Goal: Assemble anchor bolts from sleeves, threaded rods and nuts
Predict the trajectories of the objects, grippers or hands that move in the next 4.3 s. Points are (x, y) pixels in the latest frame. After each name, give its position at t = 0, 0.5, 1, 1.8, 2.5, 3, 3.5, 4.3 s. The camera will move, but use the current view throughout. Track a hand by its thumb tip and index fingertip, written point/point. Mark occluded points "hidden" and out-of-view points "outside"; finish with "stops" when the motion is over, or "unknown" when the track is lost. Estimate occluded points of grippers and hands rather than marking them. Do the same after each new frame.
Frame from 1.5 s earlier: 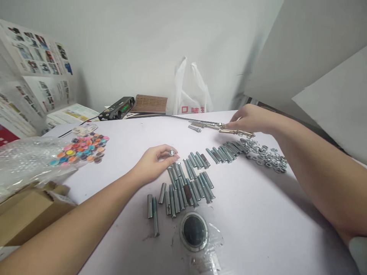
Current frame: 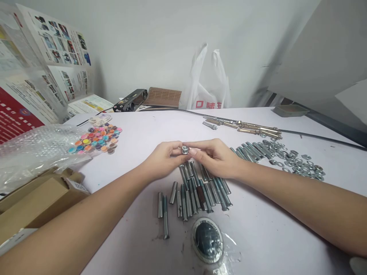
silver sleeved anchor bolt: (183, 150) (184, 151) (185, 152) (187, 150) (189, 143) (188, 142) (190, 141) (230, 123)
small silver hex nut: (185, 149) (186, 150) (189, 149) (197, 149) (199, 145) (197, 145) (197, 142) hidden
left hand: (195, 157)/(193, 154) (194, 158)/(193, 154) (192, 159)/(195, 158) (189, 155)/(189, 148) (181, 143)/(186, 146) (179, 141)/(184, 146) (182, 142)/(185, 143) (183, 146)/(186, 144)
right hand: (192, 155)/(186, 153) (192, 156)/(183, 142) (190, 154)/(190, 151) (194, 141)/(200, 158) (199, 139)/(196, 147) (196, 147)/(198, 152) (196, 147)/(199, 151) (233, 130)/(239, 131)

